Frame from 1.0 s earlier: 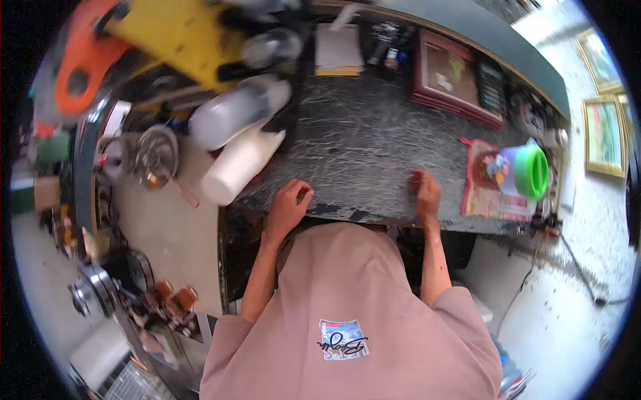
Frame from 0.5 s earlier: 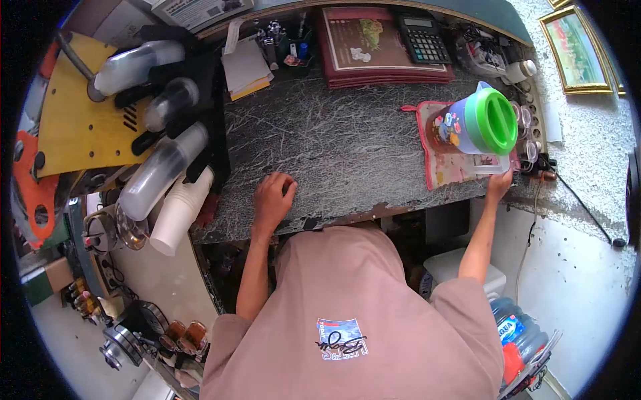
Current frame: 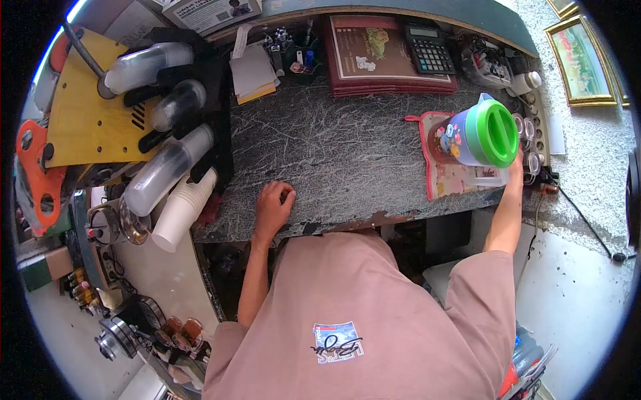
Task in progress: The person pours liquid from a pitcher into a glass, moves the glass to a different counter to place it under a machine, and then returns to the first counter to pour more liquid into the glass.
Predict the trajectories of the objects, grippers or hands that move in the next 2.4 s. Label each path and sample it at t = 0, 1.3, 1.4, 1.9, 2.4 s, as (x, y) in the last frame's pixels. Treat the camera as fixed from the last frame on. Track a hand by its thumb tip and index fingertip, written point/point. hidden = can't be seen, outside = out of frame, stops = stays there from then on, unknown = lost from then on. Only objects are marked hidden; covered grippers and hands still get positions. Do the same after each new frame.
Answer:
clear glass mug with handle: hidden (310, 198) (305, 193) (300, 167) (299, 168)
left hand: (293, 192)/(289, 193) (253, 171)/(307, 176) (251, 160)/(303, 172) (279, 125)/(314, 152) (268, 182)/(281, 177)
right hand: (512, 135)/(509, 135) (344, 185)/(339, 220) (335, 175)/(325, 208) (323, 164)/(305, 195) (470, 184)/(477, 185)

